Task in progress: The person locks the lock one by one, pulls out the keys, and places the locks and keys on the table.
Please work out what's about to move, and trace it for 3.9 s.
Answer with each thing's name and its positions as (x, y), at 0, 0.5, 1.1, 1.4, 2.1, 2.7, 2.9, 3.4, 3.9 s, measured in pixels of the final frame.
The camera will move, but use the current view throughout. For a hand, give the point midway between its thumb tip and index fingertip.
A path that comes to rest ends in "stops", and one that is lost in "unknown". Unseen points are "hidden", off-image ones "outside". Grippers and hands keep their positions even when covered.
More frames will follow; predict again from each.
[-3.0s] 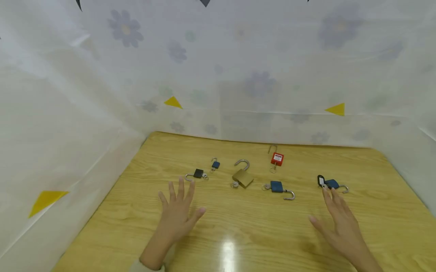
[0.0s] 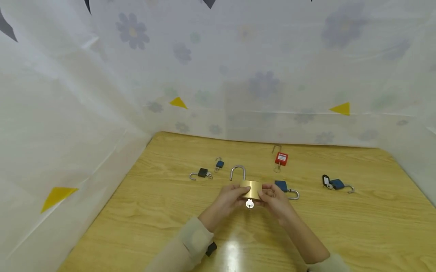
large brass padlock: (251, 189) (248, 201) (249, 201) (251, 200) (267, 221) (257, 228) (257, 227) (257, 225) (258, 230)
silver keys of the brass padlock: (249, 203) (247, 217) (249, 218) (251, 218) (261, 242) (252, 248) (252, 247) (254, 246) (255, 251)
left hand: (252, 188) (252, 198) (253, 198) (255, 198) (270, 216) (263, 225) (262, 224) (261, 219) (262, 223)
right hand: (261, 190) (258, 201) (260, 201) (263, 200) (258, 184) (263, 197) (262, 194) (261, 190) (267, 199)

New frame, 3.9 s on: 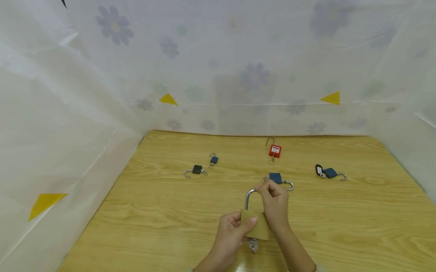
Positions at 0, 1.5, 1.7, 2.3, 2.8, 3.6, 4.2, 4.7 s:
large brass padlock: (255, 223) (246, 212) (240, 198) (240, 196) (241, 194) (240, 193) (227, 183) (208, 186)
silver keys of the brass padlock: (253, 244) (244, 234) (242, 219) (241, 216) (242, 215) (241, 218) (235, 218) (212, 223)
left hand: (259, 216) (249, 205) (243, 194) (242, 192) (244, 192) (245, 192) (229, 180) (209, 182)
right hand: (263, 192) (256, 189) (244, 210) (239, 215) (240, 215) (241, 219) (235, 219) (218, 227)

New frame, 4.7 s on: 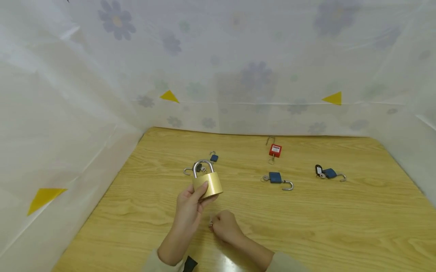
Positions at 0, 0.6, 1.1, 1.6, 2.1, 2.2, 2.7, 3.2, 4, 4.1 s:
large brass padlock: (208, 184) (209, 188) (209, 195) (214, 191) (211, 193) stops
left hand: (209, 181) (210, 186) (212, 192) (214, 193) (207, 197) (208, 197) (209, 197) (207, 199) (205, 183) (203, 175)
right hand: (217, 225) (210, 222) (221, 191) (222, 191) (219, 192) (218, 192) (218, 191) (218, 193) (217, 172) (212, 165)

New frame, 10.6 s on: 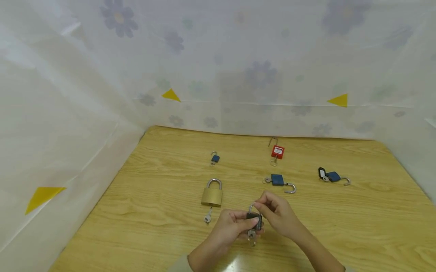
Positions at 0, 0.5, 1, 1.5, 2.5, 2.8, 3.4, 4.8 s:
small black padlock: (254, 220) (250, 209) (250, 205) (251, 204) (245, 197) (227, 183) (223, 184) (243, 198)
ringed key of the black padlock: (251, 235) (249, 222) (247, 220) (248, 218) (245, 221) (248, 215) (245, 219) (245, 222)
left hand: (261, 219) (256, 206) (256, 201) (256, 201) (249, 192) (232, 180) (228, 182) (247, 197)
right hand: (258, 207) (268, 204) (252, 220) (252, 218) (249, 224) (249, 218) (251, 223) (250, 194)

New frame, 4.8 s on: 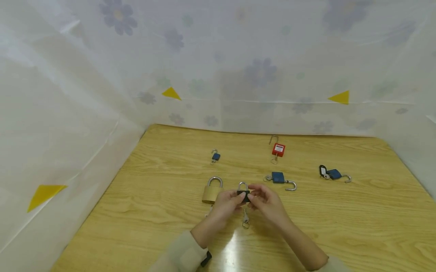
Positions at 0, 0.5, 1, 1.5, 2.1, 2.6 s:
left hand: (248, 195) (248, 194) (246, 199) (244, 201) (250, 184) (276, 168)
right hand: (250, 191) (251, 192) (249, 198) (249, 199) (269, 186) (288, 188)

